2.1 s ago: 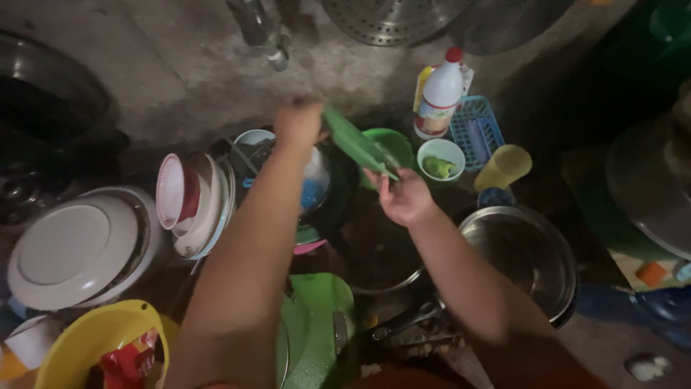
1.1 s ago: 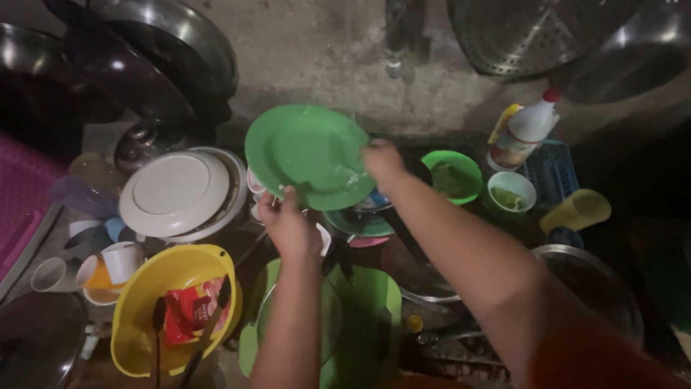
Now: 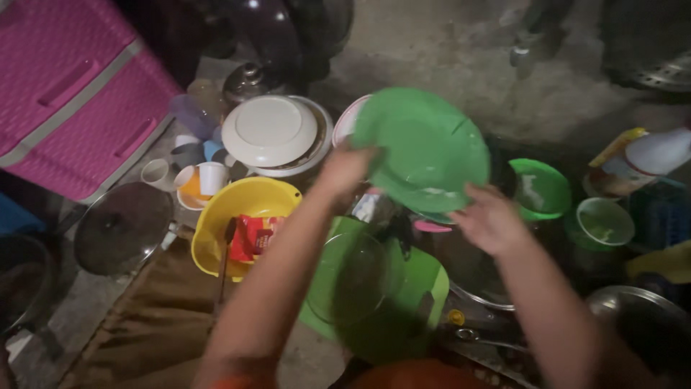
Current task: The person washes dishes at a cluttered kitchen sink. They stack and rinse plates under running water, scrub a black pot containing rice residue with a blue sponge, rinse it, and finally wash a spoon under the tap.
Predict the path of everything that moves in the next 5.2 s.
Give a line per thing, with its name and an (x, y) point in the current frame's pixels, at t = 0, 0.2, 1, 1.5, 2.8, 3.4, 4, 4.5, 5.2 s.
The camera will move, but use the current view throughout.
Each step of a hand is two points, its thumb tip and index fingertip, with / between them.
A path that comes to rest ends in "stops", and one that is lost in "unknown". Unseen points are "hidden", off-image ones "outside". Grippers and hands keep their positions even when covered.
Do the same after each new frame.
light green plastic plate: (419, 151) (319, 154) (209, 196) (227, 204) (255, 121) (279, 128) (304, 145) (320, 146) (333, 123)
metal tongs with black tips: (227, 270) (227, 270) (244, 272) (407, 126) (328, 147) (330, 174) stops
left hand: (382, 146)/(377, 136) (276, 159)/(276, 147) (158, 209)/(165, 199) (183, 221)/(190, 212) (227, 145)/(227, 135) (256, 149)/(246, 143) (258, 149)/(251, 146) (277, 154)/(274, 149) (210, 239)/(192, 228)
right hand: (471, 186)/(460, 180) (384, 192)/(376, 193) (264, 287)/(235, 272) (477, 123)/(471, 126) (354, 152)/(355, 154) (432, 141)/(439, 139) (421, 160)/(430, 145) (358, 168)/(358, 172) (367, 151)/(363, 146)

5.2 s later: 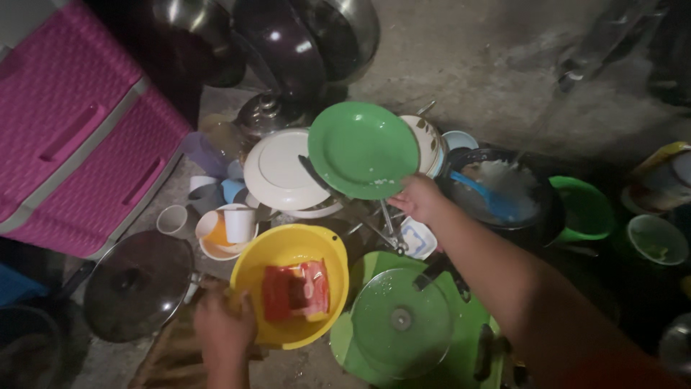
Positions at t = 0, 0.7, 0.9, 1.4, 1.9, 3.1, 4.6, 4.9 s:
light green plastic plate: (364, 150) (362, 177) (349, 232) (310, 295) (332, 304) stops
yellow plastic basin: (289, 285) (295, 278) (267, 295) (188, 319) (287, 278) (300, 273) stops
dark saucepan with long handle: (493, 191) (493, 191) (493, 191) (493, 191) (493, 191) (497, 188) (546, 182) (582, 175)
blue plastic rice paddle: (489, 197) (489, 197) (489, 197) (489, 197) (489, 197) (480, 179) (672, 157) outside
left hand: (248, 293)/(226, 282) (254, 315)/(254, 307) (231, 333)/(233, 322) (156, 388)/(151, 369) (252, 327)/(251, 310) (501, 244)/(498, 245) (542, 248)/(528, 263) (567, 240)/(557, 251)
right hand: (401, 178)/(396, 172) (413, 206)/(411, 191) (413, 239)/(411, 223) (357, 289)/(354, 280) (342, 270)/(340, 269) (481, 190)/(484, 182) (674, 153)/(665, 151) outside

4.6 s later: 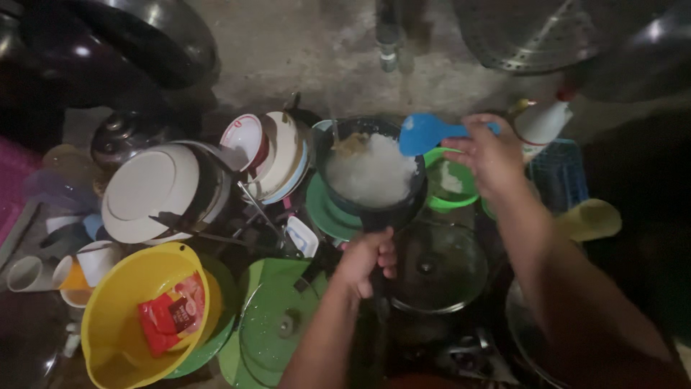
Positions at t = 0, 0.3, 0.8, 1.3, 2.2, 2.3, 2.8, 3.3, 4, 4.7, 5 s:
dark saucepan with long handle: (370, 169) (398, 156) (420, 145) (420, 142) (389, 166) (382, 166) (370, 171) (358, 161) (375, 166) (376, 164) (405, 148)
blue plastic rice paddle: (434, 133) (485, 136) (533, 157) (508, 152) (381, 129) (378, 132) (406, 179) (387, 156) (365, 179) (379, 169) (444, 133)
left hand: (390, 229)/(379, 246) (409, 216)/(401, 229) (423, 207)/(417, 218) (425, 205)/(421, 218) (396, 242)/(389, 252) (393, 242)/(388, 249) (391, 243)/(386, 246) (379, 235)/(377, 239) (385, 245)/(381, 245) (396, 234)/(386, 245) (412, 216)/(409, 226)
right hand: (471, 121)/(470, 119) (526, 127)/(521, 125) (576, 156)/(570, 155) (540, 169)/(538, 164) (419, 146)/(396, 130) (411, 146)/(390, 131) (413, 181)/(406, 165) (412, 175)/(392, 151) (384, 186)/(375, 177) (405, 164)/(383, 160) (464, 146)/(452, 133)

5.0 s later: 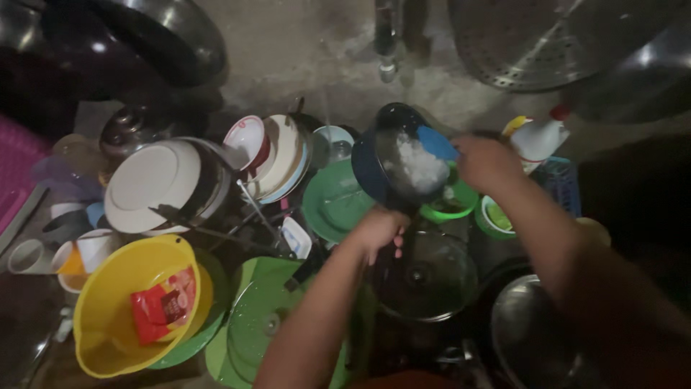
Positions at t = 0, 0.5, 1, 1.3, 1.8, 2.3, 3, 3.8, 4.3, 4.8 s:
dark saucepan with long handle: (402, 157) (418, 146) (449, 139) (464, 139) (403, 154) (345, 171) (335, 174) (318, 174) (328, 180) (330, 182)
blue plastic rice paddle: (441, 145) (475, 153) (485, 154) (494, 166) (438, 139) (329, 174) (372, 178) (358, 186) (360, 165) (348, 153)
left hand: (406, 224)/(402, 234) (414, 209)/(413, 219) (427, 205)/(417, 194) (432, 198)/(421, 184) (393, 223)/(388, 235) (345, 254)/(348, 248) (346, 250)/(346, 244) (343, 249)/(343, 244) (346, 251)/(345, 250) (347, 251)/(350, 252)
right hand: (462, 158)/(451, 145) (486, 170)/(481, 157) (493, 172)/(488, 151) (497, 179)/(499, 155) (462, 162)/(453, 143) (367, 183)/(344, 180) (409, 181)/(390, 183) (380, 177)/(376, 180) (381, 145)/(361, 148) (384, 152)/(362, 148)

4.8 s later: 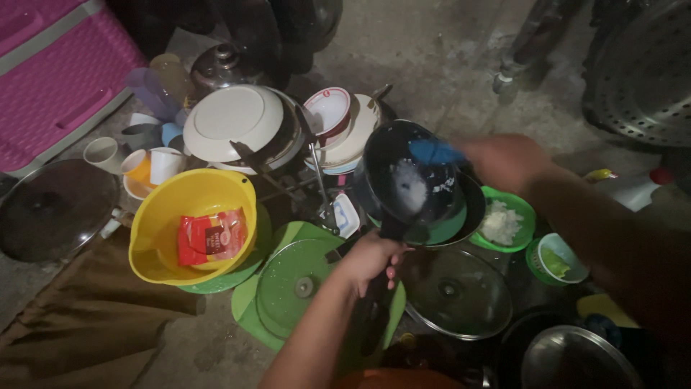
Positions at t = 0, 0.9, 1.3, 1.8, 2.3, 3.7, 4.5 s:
dark saucepan with long handle: (408, 174) (409, 182) (417, 194) (435, 183) (513, 161) (412, 141) (421, 133)
blue plastic rice paddle: (437, 152) (414, 149) (392, 147) (465, 181) (568, 191) (422, 188) (423, 180)
left hand: (403, 246)/(404, 248) (402, 253)/(404, 254) (405, 261)/(407, 257) (426, 253)/(422, 253) (484, 227)/(474, 218) (399, 219)/(396, 212) (414, 219)/(407, 214)
right hand: (476, 162)/(452, 152) (452, 154)/(440, 150) (438, 153)/(418, 142) (498, 185)/(487, 175) (584, 214)/(594, 201) (464, 191)/(451, 185) (451, 190)/(435, 177)

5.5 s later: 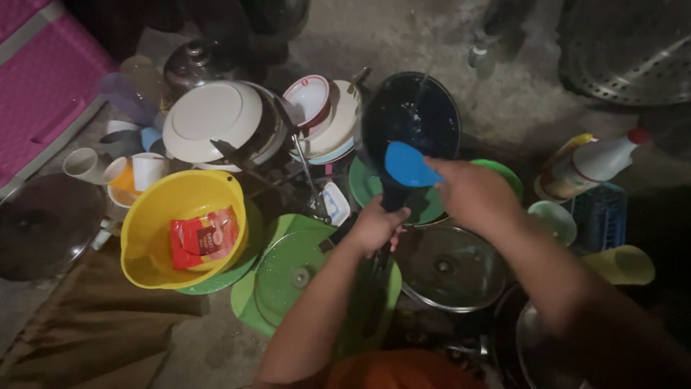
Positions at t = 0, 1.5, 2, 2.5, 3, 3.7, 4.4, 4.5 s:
dark saucepan with long handle: (410, 126) (417, 160) (423, 159) (427, 156) (418, 158) (492, 157) (531, 154) (522, 154)
blue plastic rice paddle: (412, 166) (418, 181) (427, 187) (412, 173) (437, 155) (539, 190) hidden hidden
left hand: (409, 211)/(404, 211) (411, 233)/(406, 231) (418, 230)/(412, 228) (419, 228)/(414, 225) (414, 231)/(409, 230) (463, 220)/(447, 217) (454, 206)/(455, 194) (447, 209)/(448, 197)
right hand: (448, 182)/(435, 156) (442, 193)/(437, 191) (445, 202)/(433, 187) (433, 194)/(413, 182) (455, 172)/(454, 158) (547, 212)/(539, 208) (506, 200)/(507, 193) (505, 197)/(509, 191)

